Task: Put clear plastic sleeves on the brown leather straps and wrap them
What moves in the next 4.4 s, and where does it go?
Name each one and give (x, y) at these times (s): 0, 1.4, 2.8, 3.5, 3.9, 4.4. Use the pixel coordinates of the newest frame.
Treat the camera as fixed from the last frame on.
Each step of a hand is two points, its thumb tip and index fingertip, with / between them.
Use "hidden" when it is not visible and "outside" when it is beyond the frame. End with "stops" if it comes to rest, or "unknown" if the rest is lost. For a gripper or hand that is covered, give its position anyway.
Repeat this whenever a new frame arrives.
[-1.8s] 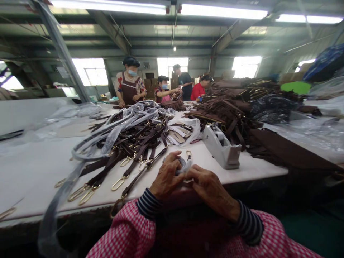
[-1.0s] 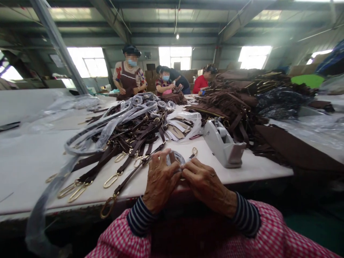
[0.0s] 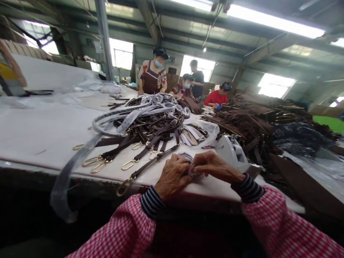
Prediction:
left hand: (193, 175)/(194, 177) (188, 176)/(188, 166) (192, 173)/(188, 167) (189, 178)/(191, 171) (191, 176)/(189, 175) (191, 178)/(187, 173)
right hand: (193, 170)/(190, 169) (192, 173)/(190, 173) (192, 174)/(186, 172) (194, 187)/(188, 175) (196, 183)/(189, 176) (198, 179)/(190, 176)

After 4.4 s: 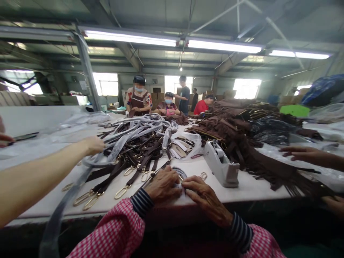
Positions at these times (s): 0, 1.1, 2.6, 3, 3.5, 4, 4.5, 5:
coiled brown strap in clear plastic sleeve: (178, 176) (183, 165) (184, 165) (182, 165) (181, 164) (179, 160) (180, 163) (186, 168)
left hand: (182, 191)/(178, 186) (185, 167)/(182, 170) (186, 167)/(183, 170) (184, 168)/(182, 169) (183, 166)/(181, 169) (182, 163)/(178, 167) (182, 165)/(179, 168) (189, 174)/(185, 175)
right hand: (186, 190)/(179, 188) (187, 168)/(189, 175) (195, 176)/(196, 183) (185, 168)/(185, 177) (182, 167)/(185, 177) (182, 166)/(187, 176) (182, 166)/(183, 175) (190, 177)/(197, 182)

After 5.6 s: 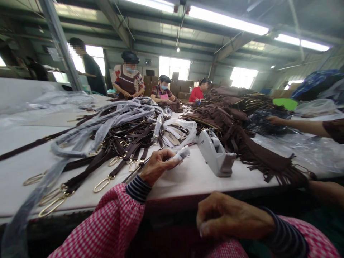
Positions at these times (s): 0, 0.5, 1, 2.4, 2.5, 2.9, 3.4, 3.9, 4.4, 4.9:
coiled brown strap in clear plastic sleeve: (180, 155) (174, 155) (175, 156) (177, 158) (177, 157) (175, 155) (174, 153) (174, 153) (169, 150) (164, 148)
left hand: (180, 160)/(175, 163) (178, 159)/(173, 163) (178, 159)/(173, 162) (181, 161)/(176, 163) (180, 160)/(175, 163) (178, 157)/(173, 161) (177, 156)/(173, 159) (178, 157)/(173, 160) (174, 152)/(171, 156) (168, 146)/(166, 152)
right hand: (204, 228)/(200, 229) (236, 160)/(236, 163) (227, 150)/(228, 157) (232, 163)/(235, 170) (231, 167)/(237, 174) (194, 166)/(199, 175) (178, 155)/(182, 163) (176, 160)/(176, 160) (170, 169)/(172, 148) (162, 168)/(171, 146)

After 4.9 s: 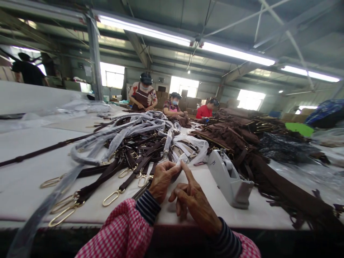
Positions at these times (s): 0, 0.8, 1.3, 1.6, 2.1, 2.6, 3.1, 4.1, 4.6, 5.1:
coiled brown strap in clear plastic sleeve: (178, 165) (177, 168) (175, 169) (176, 169) (176, 168) (175, 170) (174, 169) (177, 173) (175, 170) (172, 169)
left hand: (183, 164)/(179, 170) (182, 164)/(178, 170) (179, 163)/(176, 168) (175, 157)/(177, 166) (179, 162)/(177, 169) (181, 163)/(179, 170) (177, 161)/(178, 164) (181, 165)/(182, 170) (179, 163)/(178, 169) (177, 161)/(175, 168)
right hand: (175, 188)/(183, 163) (179, 191)/(178, 168) (176, 190)/(176, 168) (176, 191)/(175, 169) (176, 190)/(176, 168) (182, 189)/(181, 164) (182, 180)/(175, 160) (185, 176)/(175, 162) (184, 174)/(175, 160) (184, 171)/(179, 161)

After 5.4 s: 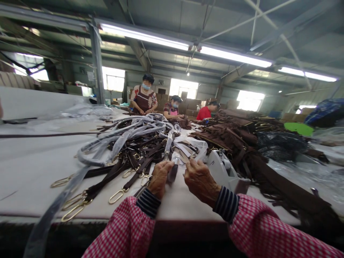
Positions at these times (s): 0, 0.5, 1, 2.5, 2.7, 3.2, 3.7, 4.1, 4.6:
coiled brown strap in clear plastic sleeve: (173, 170) (178, 167) (179, 166) (175, 168) (177, 170) (179, 169) (181, 173) (188, 181) (185, 178)
left hand: (178, 162)/(177, 167) (181, 163)/(180, 169) (183, 163)/(182, 169) (177, 163)/(178, 167) (180, 164)/(179, 168) (182, 165)/(182, 167) (183, 166)/(181, 169) (192, 189)/(187, 191) (189, 188)/(185, 188)
right hand: (188, 174)/(189, 176) (185, 159)/(185, 167) (186, 160)/(188, 168) (182, 162)/(183, 167) (183, 163)/(185, 169) (186, 164)/(186, 171) (204, 175)/(204, 176) (250, 178)/(251, 184) (244, 177)/(244, 179)

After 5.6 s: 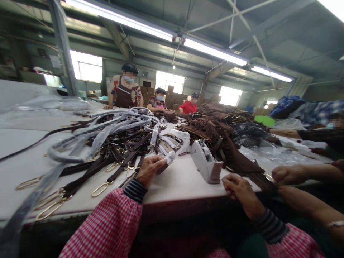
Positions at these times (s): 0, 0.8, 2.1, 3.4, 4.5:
left hand: (169, 159)/(166, 165) (167, 156)/(164, 163) (166, 160)/(164, 165) (163, 154)/(162, 161) (162, 155)/(163, 158)
right hand: (218, 177)/(224, 182) (168, 158)/(173, 164) (166, 160)/(175, 167) (164, 159)/(169, 164) (164, 160)/(168, 168)

